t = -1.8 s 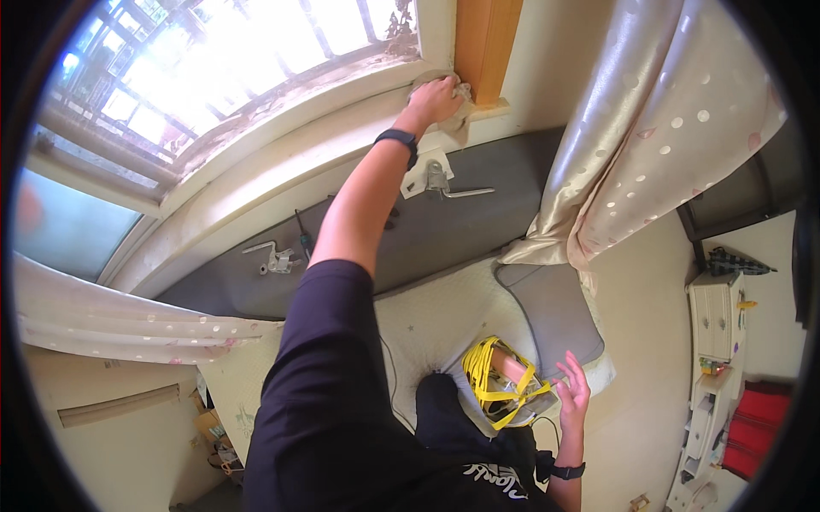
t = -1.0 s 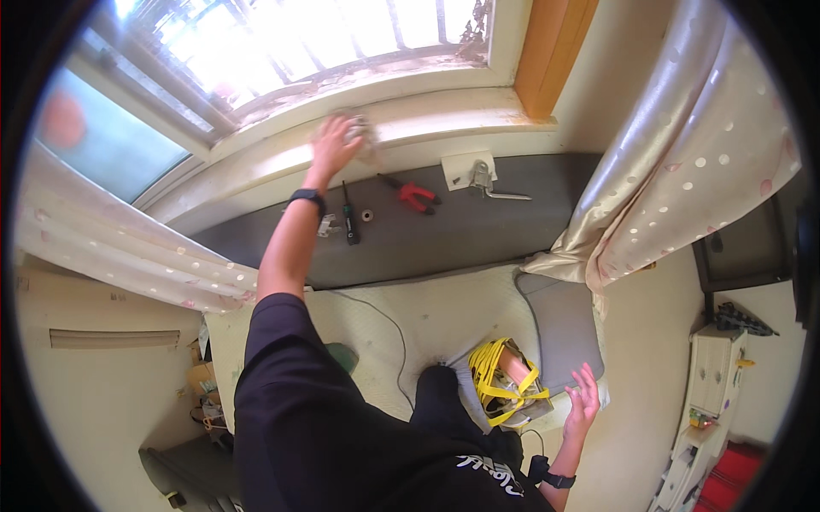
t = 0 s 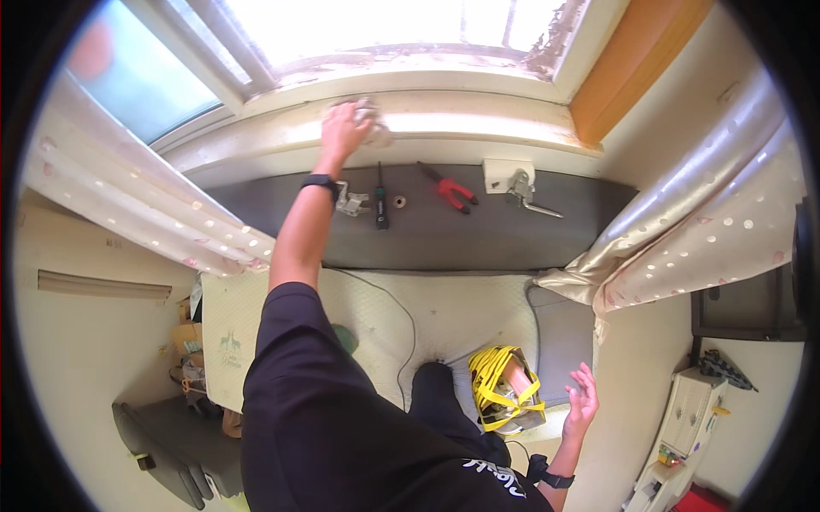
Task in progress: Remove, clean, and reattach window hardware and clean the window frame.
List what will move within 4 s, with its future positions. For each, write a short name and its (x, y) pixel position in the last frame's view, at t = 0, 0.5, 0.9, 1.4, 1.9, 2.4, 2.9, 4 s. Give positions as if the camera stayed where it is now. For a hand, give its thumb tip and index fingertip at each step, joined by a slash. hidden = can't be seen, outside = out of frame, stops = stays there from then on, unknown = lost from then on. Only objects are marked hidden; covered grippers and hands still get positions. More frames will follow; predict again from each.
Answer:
beige cleaning cloth: (368, 123) (276, 136) (350, 117) (394, 105) (224, 139) (346, 115) (247, 136) (554, 121)
left hand: (369, 118)/(356, 102) (259, 126)/(259, 124) (402, 111)/(389, 97) (398, 123)/(395, 100) (229, 131)/(224, 128) (353, 132)/(349, 114) (257, 121)/(234, 121) (570, 138)/(561, 116)
right hand: (573, 387)/(580, 370) (566, 381)/(571, 365) (551, 371)/(554, 355) (538, 358)/(540, 342) (515, 333)/(516, 321) (507, 319)/(508, 306) (513, 322)/(515, 307) (577, 394)/(583, 382)

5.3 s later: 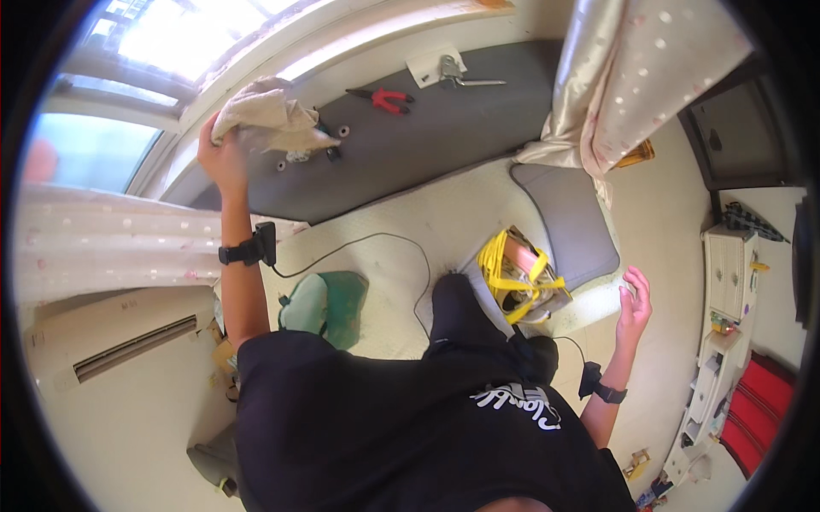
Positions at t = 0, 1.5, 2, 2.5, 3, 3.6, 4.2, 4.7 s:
beige cleaning cloth: (266, 115) (353, 471) (349, 491) (335, 490) (351, 479) outside outside outside
left hand: (232, 119)/(226, 109) (313, 493)/(295, 485) (318, 505)/(304, 503) (313, 499)/(301, 496) (330, 486)/(320, 483) outside outside outside
right hand: (624, 287)/(626, 273) (660, 401)/(662, 391) (652, 399)/(653, 388) (626, 401)/(625, 389) (625, 407)/(625, 398) (621, 400)/(619, 391) (628, 407)/(624, 399) (623, 415)/(618, 408)

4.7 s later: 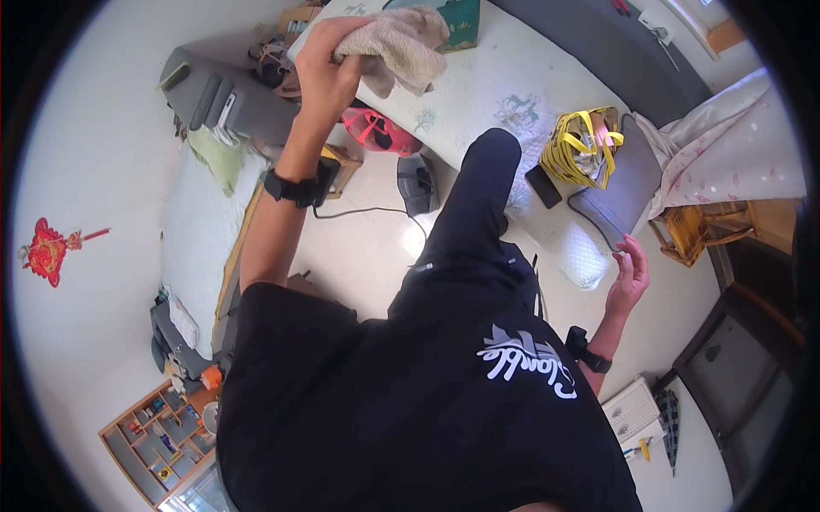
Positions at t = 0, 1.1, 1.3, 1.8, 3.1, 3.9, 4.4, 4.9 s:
beige cleaning cloth: (400, 49) (403, 103) (404, 96) (396, 52) (499, 34) (489, 10) (496, 42) (549, 82)
green tote bag: (451, 23) (451, 23) (451, 23) (451, 23) (451, 23) (451, 23) outside outside
left hand: (351, 44)/(364, 17) (372, 108)/(385, 80) (384, 107)/(393, 85) (365, 58)/(371, 20) (336, 99)/(336, 93) outside outside outside
right hand: (624, 251)/(626, 237) (509, 124)/(515, 101) (437, 96)/(457, 60) (418, 49)/(422, 42) (531, 16)/(503, 13) outside/(513, 4) (524, 34)/(524, 45) (569, 84)/(574, 89)

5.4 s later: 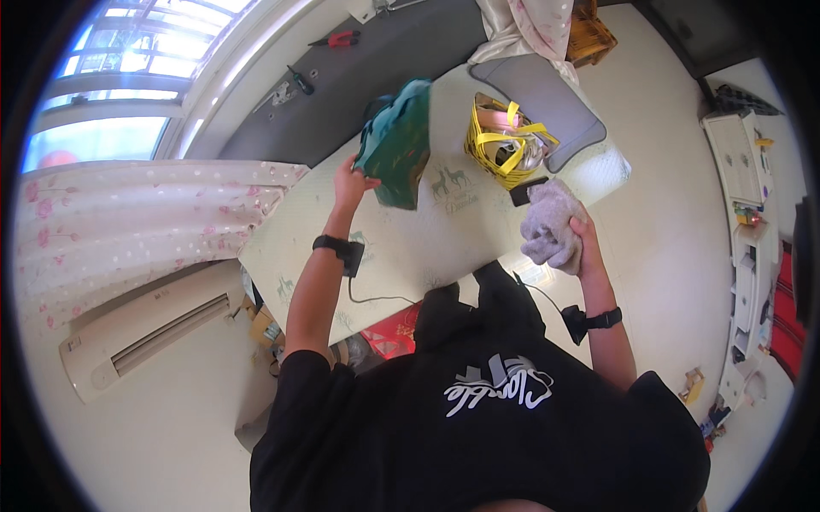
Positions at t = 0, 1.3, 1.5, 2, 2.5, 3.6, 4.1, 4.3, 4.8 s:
beige cleaning cloth: (552, 228) (415, 300) (432, 293) (450, 285) (404, 310) (254, 449) (246, 392) (251, 365) (221, 370)
green tote bag: (396, 145) (537, 167) stops
pink floral curtain: (141, 224) (141, 224) (141, 224) (141, 224) (141, 224) outside outside outside outside
left hand: (358, 168)/(360, 152) (254, 398)/(247, 387) (244, 413)/(238, 403) (217, 411)/(212, 401) (176, 366)/(173, 355) (151, 420)/(142, 416) (159, 368)/(145, 353) (158, 466)/(154, 462) (235, 407)/(179, 401)
right hand: (572, 215)/(558, 194) (412, 289)/(413, 253) (433, 281)/(430, 248) (461, 278)/(451, 237) (410, 314)/(412, 255) (224, 469)/(203, 418) (227, 401)/(216, 362) (221, 366)/(212, 328) (193, 369)/(188, 341)

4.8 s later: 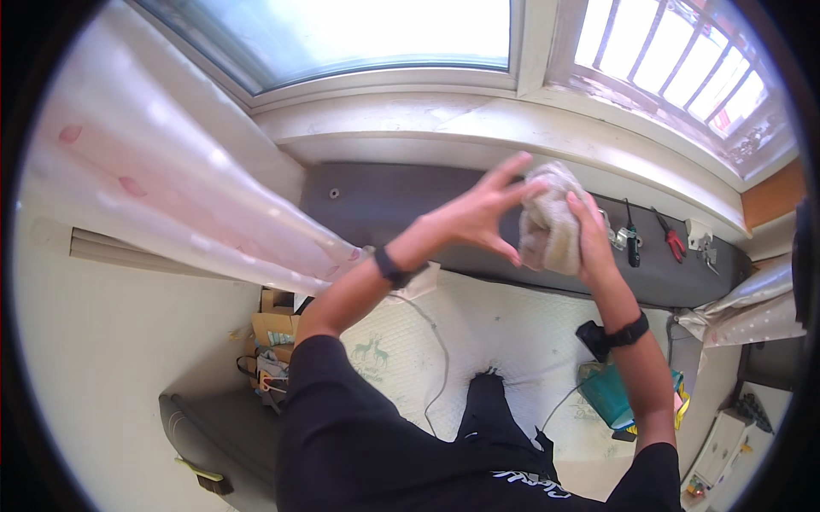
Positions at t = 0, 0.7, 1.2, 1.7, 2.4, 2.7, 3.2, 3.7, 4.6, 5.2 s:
beige cleaning cloth: (552, 220) (495, 113) (352, 121) (544, 130) (312, 118) (318, 121) (370, 114) (309, 117) (303, 113) (292, 119)
left hand: (520, 240)/(537, 175) (499, 119)/(493, 102) (363, 111)/(350, 104) (567, 144)/(570, 125) (318, 117)/(307, 105) (327, 107)/(318, 104) (368, 114)/(369, 103) (308, 110)/(302, 107) (309, 105)/(296, 104) (294, 112)/(281, 112)
right hand: (575, 194)/(563, 185) (559, 235)/(553, 220) (606, 279)/(595, 270) (622, 305)/(615, 293) (594, 276)/(586, 268) (601, 286)/(594, 280) (576, 272)/(571, 265) (561, 262)/(558, 258) (480, 120)/(474, 114) (462, 119)/(466, 102)

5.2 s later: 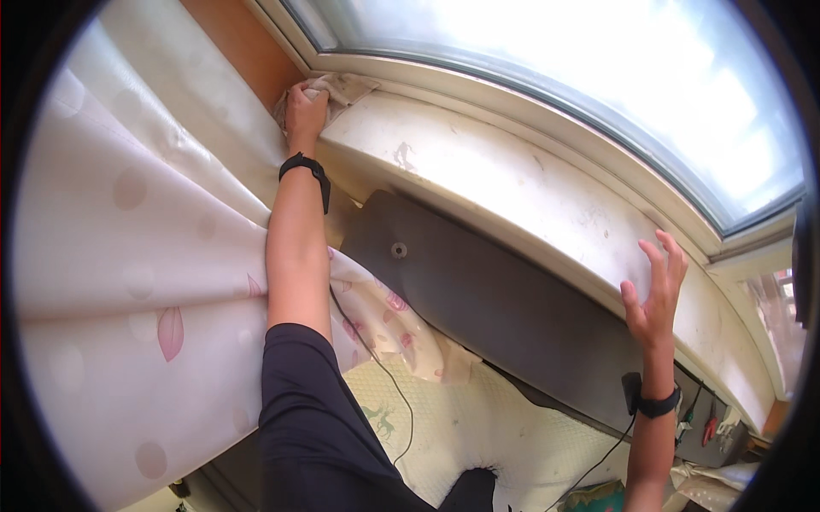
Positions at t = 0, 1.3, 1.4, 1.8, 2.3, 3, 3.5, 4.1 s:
beige cleaning cloth: (323, 97) (325, 98) (345, 102) (530, 179) (380, 116) (395, 126) (545, 213) (607, 246)
left hand: (327, 86)/(309, 80) (333, 88)/(318, 89) (352, 92)/(336, 89) (537, 187)/(535, 153) (373, 115)/(361, 95) (394, 117)/(384, 101) (545, 212)/(552, 176) (614, 253)/(622, 221)
right hand: (627, 278)/(645, 242) (616, 283)/(629, 241) (615, 283)/(629, 240) (625, 272)/(641, 231) (628, 272)/(641, 229) (614, 265)/(627, 236) (610, 258)/(628, 222) (639, 486)/(657, 471)

